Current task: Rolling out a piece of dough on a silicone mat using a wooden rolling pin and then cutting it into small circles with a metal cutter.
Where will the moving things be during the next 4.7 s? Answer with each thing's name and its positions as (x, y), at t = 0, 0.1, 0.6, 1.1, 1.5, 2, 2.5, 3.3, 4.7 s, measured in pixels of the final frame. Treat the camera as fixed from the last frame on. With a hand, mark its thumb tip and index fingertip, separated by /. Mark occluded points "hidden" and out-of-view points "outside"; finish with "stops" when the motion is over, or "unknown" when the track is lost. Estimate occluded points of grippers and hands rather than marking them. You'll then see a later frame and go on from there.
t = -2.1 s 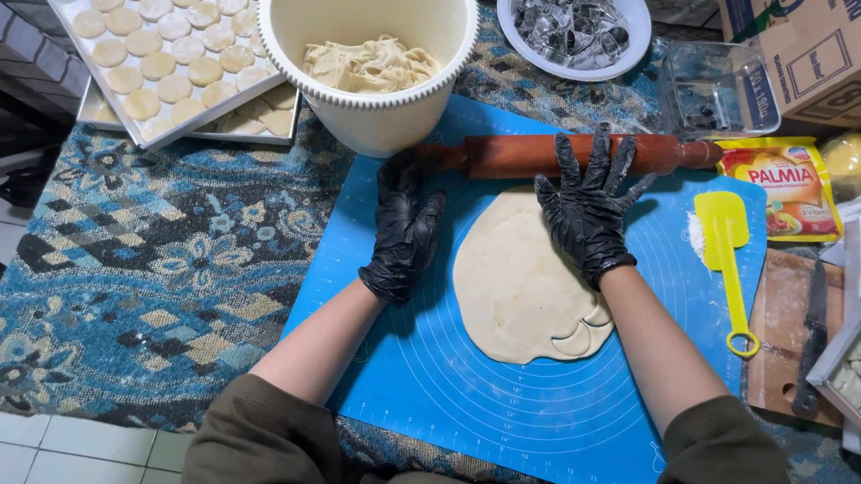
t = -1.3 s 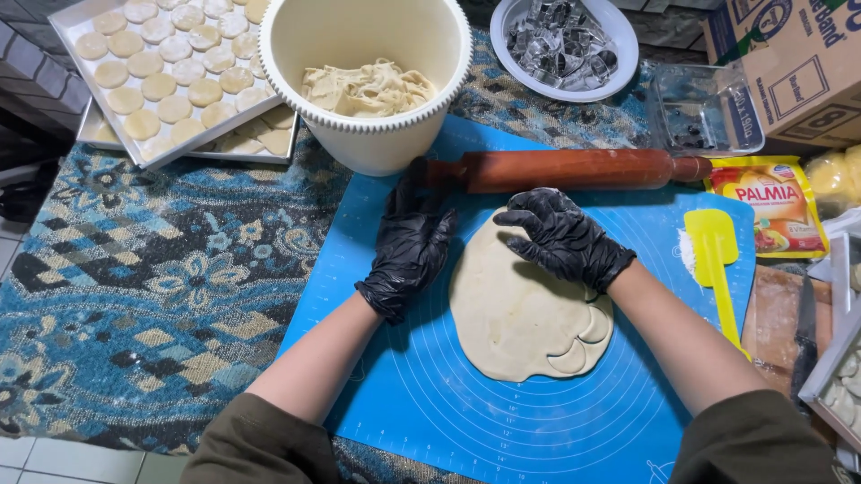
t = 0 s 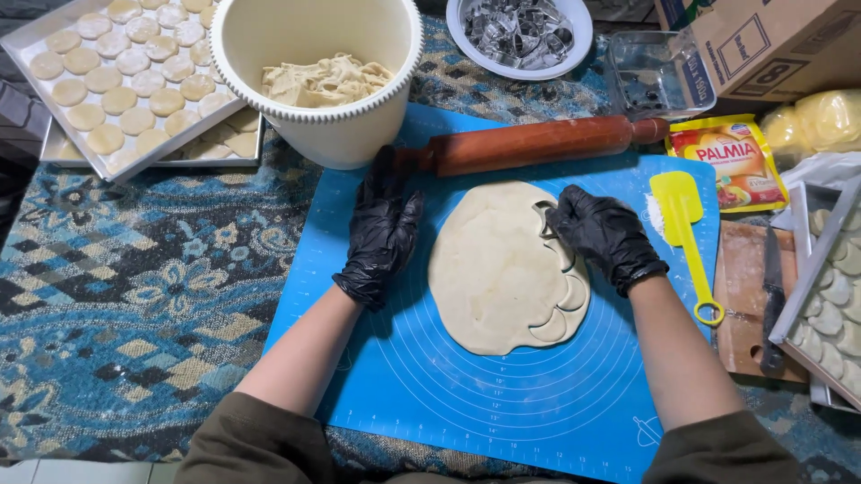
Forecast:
metal crescent cookie cutter: (546, 221) (546, 220) (570, 196) (598, 246) (662, 207) (536, 189) (511, 199) hidden hidden
crescent-shaped dough piece: (549, 222) (549, 222) (569, 202) (581, 259) (573, 281) stops
left hand: (429, 184)/(412, 160) (428, 184)/(413, 158) (429, 183)/(411, 156) (417, 199)/(408, 158) (417, 201)/(407, 160) (429, 191)/(408, 161) (428, 195)/(409, 160) (376, 176)/(372, 146) (376, 184)/(372, 154)
right hand: (552, 208)/(564, 210) (559, 206)/(568, 204) (583, 193)/(587, 185) (607, 239)/(596, 221) (675, 197)/(683, 191) (539, 176)/(551, 178) (510, 179)/(518, 183) (472, 206)/(466, 194) (480, 138)/(503, 101)

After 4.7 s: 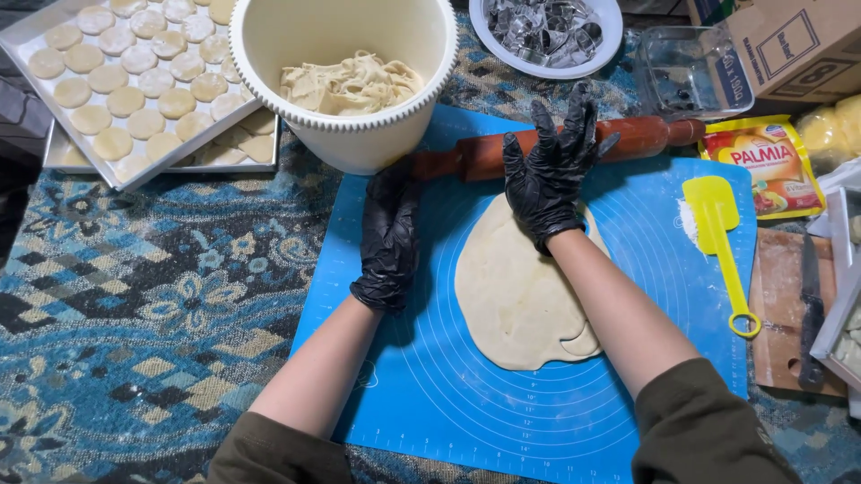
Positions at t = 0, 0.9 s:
right hand: (509, 141)/(535, 102) (518, 182)/(513, 177)

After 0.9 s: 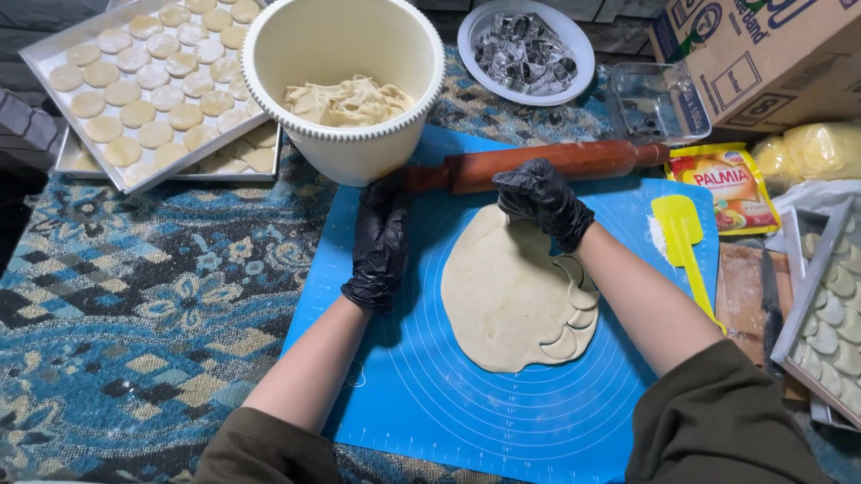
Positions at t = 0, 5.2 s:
right hand: (501, 194)/(496, 190) (484, 222)/(476, 216)

